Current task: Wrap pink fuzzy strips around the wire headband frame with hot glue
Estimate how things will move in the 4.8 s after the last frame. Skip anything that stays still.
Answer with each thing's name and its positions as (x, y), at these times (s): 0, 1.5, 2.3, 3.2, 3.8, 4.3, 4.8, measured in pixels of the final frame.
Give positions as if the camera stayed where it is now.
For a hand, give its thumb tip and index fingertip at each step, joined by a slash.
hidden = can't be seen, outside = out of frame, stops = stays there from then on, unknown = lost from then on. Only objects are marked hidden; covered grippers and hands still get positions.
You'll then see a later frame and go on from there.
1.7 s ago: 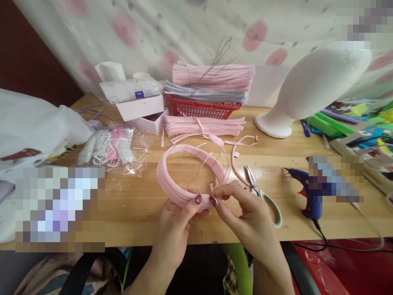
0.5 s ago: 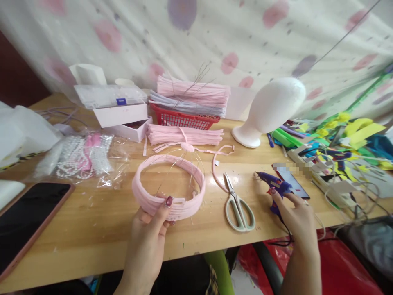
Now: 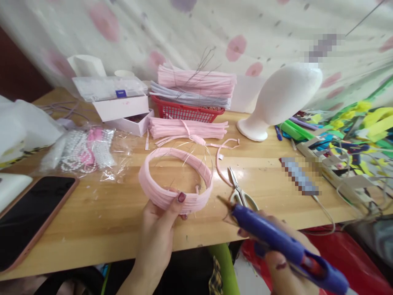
blue hot glue gun: (279, 242) (253, 241) (256, 245) (296, 215) (281, 194) stops
left hand: (186, 192)/(180, 192) (192, 194)/(183, 195) (191, 195)/(183, 195) (190, 195)/(181, 196) (191, 195)/(180, 195) (185, 195)/(177, 194) (180, 200)/(175, 197)
right hand: (271, 252)/(250, 238) (234, 247)/(239, 251) (232, 248)/(242, 253) (272, 205)/(272, 208) (258, 214)/(264, 204) (190, 216)/(195, 198) (197, 220)/(190, 204)

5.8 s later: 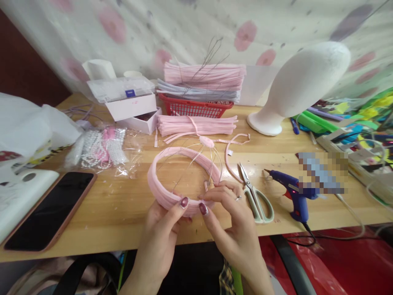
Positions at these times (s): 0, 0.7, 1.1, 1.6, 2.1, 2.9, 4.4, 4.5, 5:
pink fuzzy wire headband frame: (184, 179) (185, 180) (185, 179) (184, 179) (185, 178) (185, 178) (182, 188) (181, 189) (187, 186)
left hand: (189, 195)/(182, 195) (191, 199)/(184, 197) (189, 200)/(184, 196) (191, 199)/(184, 197) (187, 202)/(185, 201) (187, 201)/(182, 199) (196, 216)/(198, 183) (195, 218)/(197, 181) (178, 213)/(187, 200)
right hand: (205, 207)/(202, 203) (207, 206)/(205, 206) (208, 209)/(202, 205) (204, 205)/(203, 206) (204, 206)/(202, 206) (204, 205)/(202, 205) (202, 214)/(201, 196) (201, 221)/(201, 196) (200, 216)/(206, 191)

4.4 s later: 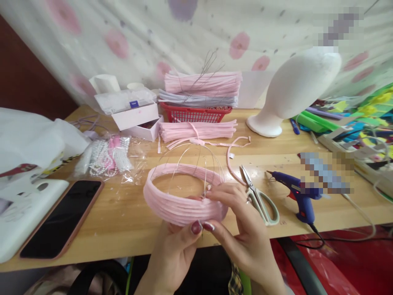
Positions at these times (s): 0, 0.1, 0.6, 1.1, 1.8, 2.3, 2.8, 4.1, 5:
pink fuzzy wire headband frame: (185, 192) (185, 193) (191, 190) (207, 175) (207, 186) (198, 196) (195, 197) (191, 199) (190, 200)
left hand: (201, 218)/(201, 186) (199, 220)/(200, 185) (183, 216)/(191, 203) (139, 210)/(135, 214) (158, 199)/(155, 189) (178, 203)/(186, 207) unknown
right hand: (206, 216)/(205, 199) (205, 224)/(205, 199) (204, 219)/(209, 194) (215, 199)/(223, 179) (215, 212)/(219, 193) (207, 228)/(209, 206) (204, 229)/(206, 207) (200, 229)/(197, 216) (198, 230)/(194, 218)

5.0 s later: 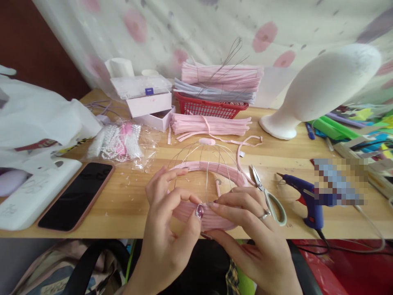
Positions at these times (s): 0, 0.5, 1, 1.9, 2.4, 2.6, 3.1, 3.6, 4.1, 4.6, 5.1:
pink fuzzy wire headband frame: (204, 193) (200, 194) (217, 183) (218, 183) (215, 196) (215, 196) (213, 201) (214, 203) stops
left hand: (190, 207)/(200, 210) (186, 198)/(185, 210) (158, 211)/(162, 254) (222, 221)/(211, 190) (206, 227)/(198, 192) (204, 227)/(199, 194) (217, 229)/(198, 197) (196, 218)/(188, 209) (204, 230)/(191, 199) (194, 222)/(193, 196) (182, 215)/(183, 198)
right hand: (211, 222)/(210, 210) (213, 222)/(216, 207) (226, 211)/(243, 189) (265, 194)/(271, 176) (273, 191)/(255, 177) (271, 191)/(254, 180) (267, 195)/(249, 179) (267, 201)/(257, 193) (269, 204)/(260, 195) (272, 205)/(263, 196) (260, 215)/(259, 208)

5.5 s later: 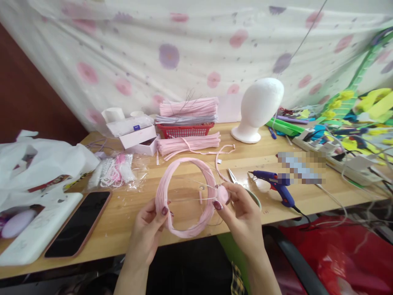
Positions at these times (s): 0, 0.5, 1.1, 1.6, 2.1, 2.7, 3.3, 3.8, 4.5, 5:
pink fuzzy wire headband frame: (187, 197) (191, 192) (190, 191) (191, 192) (190, 195) (187, 197) (181, 201) (180, 200) (181, 212) (186, 216)
left hand: (168, 207)/(167, 203) (174, 202)/(174, 202) (176, 211)/(171, 206) (168, 199)/(171, 192) (171, 208)/(172, 199) (147, 200)/(165, 195) (151, 201)/(158, 205) (157, 199)/(165, 188) (165, 208)/(174, 199) (166, 191)/(177, 189)
right hand: (213, 199)/(216, 193) (216, 202)/(219, 188) (209, 198)/(216, 177) (206, 213)/(213, 191) (211, 214)/(214, 198) (207, 225)/(207, 225) (208, 235)/(197, 243) (224, 226)/(209, 245) (225, 218)/(218, 245) (231, 221)/(220, 248)

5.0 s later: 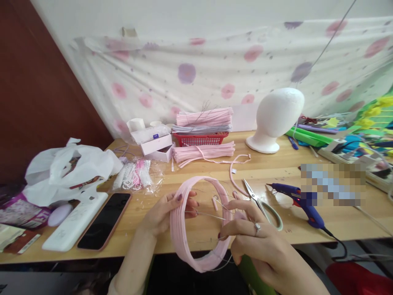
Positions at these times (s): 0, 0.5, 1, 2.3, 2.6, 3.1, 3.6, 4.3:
pink fuzzy wire headband frame: (202, 224) (207, 230) (203, 235) (198, 217) (207, 203) (209, 219) (206, 220) (208, 206)
left hand: (184, 198)/(193, 196) (188, 202)/(193, 198) (186, 187)/(194, 192) (167, 184)/(177, 179) (169, 194)/(176, 189) (165, 194)/(177, 188) (151, 196)/(168, 180) (157, 203)/(179, 185)
right hand: (248, 235)/(238, 262) (244, 240)/(240, 272) (226, 248)/(230, 283) (224, 188)/(212, 190) (232, 186)/(233, 191) (252, 186)/(231, 177) (256, 194)/(222, 175) (243, 196)/(239, 179)

